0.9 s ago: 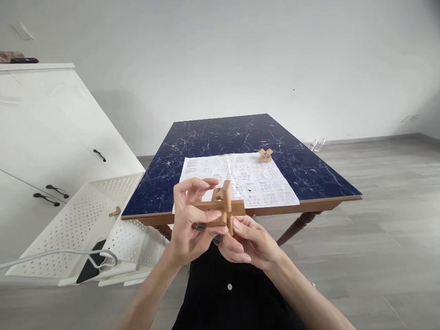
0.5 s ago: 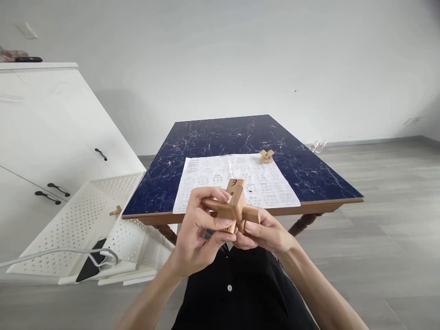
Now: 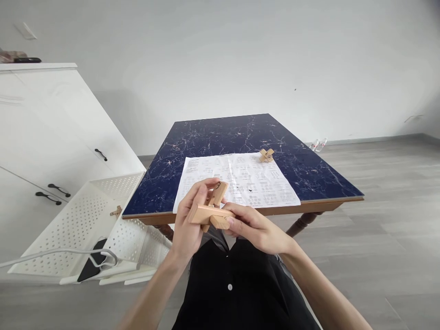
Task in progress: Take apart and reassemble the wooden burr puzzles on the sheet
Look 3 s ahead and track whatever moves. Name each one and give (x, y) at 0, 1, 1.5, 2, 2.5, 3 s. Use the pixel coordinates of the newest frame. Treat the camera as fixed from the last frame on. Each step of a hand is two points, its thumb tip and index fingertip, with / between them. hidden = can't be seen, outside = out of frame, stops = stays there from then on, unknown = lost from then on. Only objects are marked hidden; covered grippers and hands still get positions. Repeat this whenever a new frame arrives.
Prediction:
three-piece wooden cross burr puzzle: (214, 210) (218, 220) (219, 219) (228, 217) (262, 166) (276, 163)
left hand: (204, 184)/(218, 182) (208, 187)/(224, 191) (201, 189)/(224, 191) (244, 264)/(235, 187) (217, 195)/(214, 180) (206, 190)/(206, 187)
right hand: (224, 220)/(227, 231) (231, 227)/(231, 235) (228, 222)/(226, 229) (239, 216)/(230, 218) (271, 167)/(267, 174) (277, 174)/(281, 174)

